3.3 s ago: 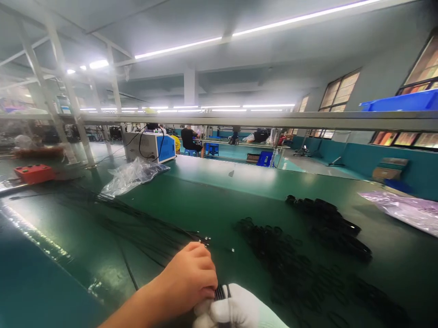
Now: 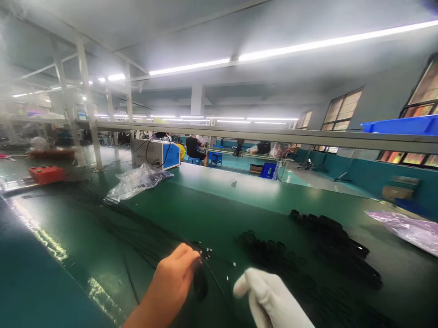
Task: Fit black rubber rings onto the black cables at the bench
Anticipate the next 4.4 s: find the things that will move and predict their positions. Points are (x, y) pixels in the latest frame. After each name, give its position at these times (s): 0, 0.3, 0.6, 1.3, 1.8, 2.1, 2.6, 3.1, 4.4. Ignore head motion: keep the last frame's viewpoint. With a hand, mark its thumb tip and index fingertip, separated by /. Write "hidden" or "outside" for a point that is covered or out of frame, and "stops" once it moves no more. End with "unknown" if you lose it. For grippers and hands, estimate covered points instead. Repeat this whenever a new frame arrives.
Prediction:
coiled black cable: (200, 278) (197, 272) (192, 266) (218, 305) (207, 298) (213, 299) (214, 298) (214, 301) (216, 291)
left hand: (193, 260)/(203, 266) (186, 258)/(197, 256) (181, 249)/(192, 245) (215, 287)/(222, 305) (204, 283)/(212, 298) (202, 284)/(217, 293) (202, 283)/(217, 293) (204, 292)/(219, 300) (207, 282)/(217, 292)
right hand: (244, 265)/(240, 301) (230, 290)/outside (226, 281)/(227, 299) (221, 272)/(224, 276) (230, 269)/(213, 280) (221, 275)/(217, 286) (227, 288)/(227, 285) unknown

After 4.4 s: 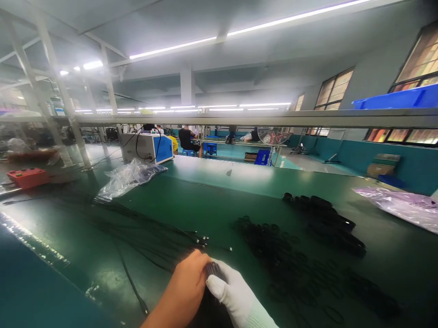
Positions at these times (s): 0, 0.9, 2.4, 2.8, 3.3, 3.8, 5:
coiled black cable: (213, 277) (214, 291) (222, 287) (221, 290) (217, 295) (217, 294) (224, 301)
left hand: (204, 269)/(214, 277) (203, 279)/(211, 272) (206, 282)/(212, 271) (220, 322)/(220, 310) (202, 278)/(206, 275) (202, 280)/(216, 274) (205, 289)/(217, 290)
right hand: (209, 277)/(202, 266) (207, 294)/(199, 293) (214, 277)/(207, 281) (219, 274)/(209, 281) (211, 290)/(199, 282) (204, 302)/(200, 294) (216, 325)/(206, 309)

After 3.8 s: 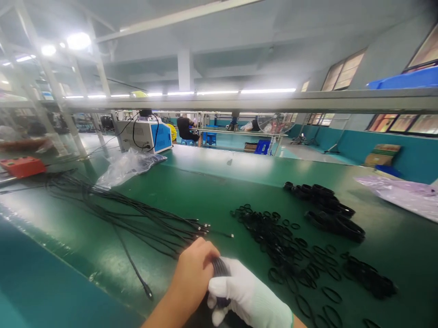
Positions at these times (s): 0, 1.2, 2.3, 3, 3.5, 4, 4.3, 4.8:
coiled black cable: (221, 279) (228, 286) (249, 255) (260, 245) (252, 256) (243, 268) (238, 276) (258, 272)
black rubber ring: hidden hidden hidden (236, 243) (234, 250) (231, 258) (233, 261) (236, 267)
left hand: (205, 265)/(219, 260) (208, 274)/(220, 275) (243, 222)/(239, 221) (242, 239)/(235, 245) unknown
right hand: (209, 287)/(204, 279) (221, 309)/(210, 293) (246, 268)/(236, 253) (242, 244)/(246, 233) unknown

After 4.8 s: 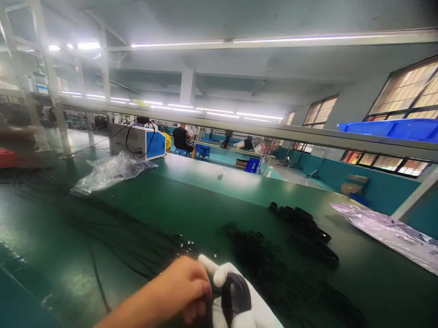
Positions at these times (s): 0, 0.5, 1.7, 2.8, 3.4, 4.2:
coiled black cable: (235, 297) (221, 298) (206, 292) (205, 296) (206, 289) (203, 285)
left hand: (208, 294)/(210, 300) (203, 287)/(228, 283) (196, 271)/(208, 258) (193, 280)/(208, 278) (195, 268)/(207, 265) (202, 279)/(209, 261)
right hand: (217, 299)/(213, 289) (210, 310)/(211, 286) (221, 269)/(200, 266) (209, 311)/(198, 278) (219, 268)/(196, 273) (204, 290)/(200, 269)

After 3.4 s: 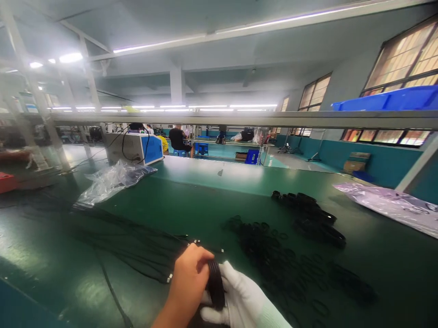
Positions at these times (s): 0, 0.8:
left hand: (203, 266)/(215, 261) (211, 275)/(216, 257)
right hand: (226, 263)/(204, 270) (213, 286)/(208, 266)

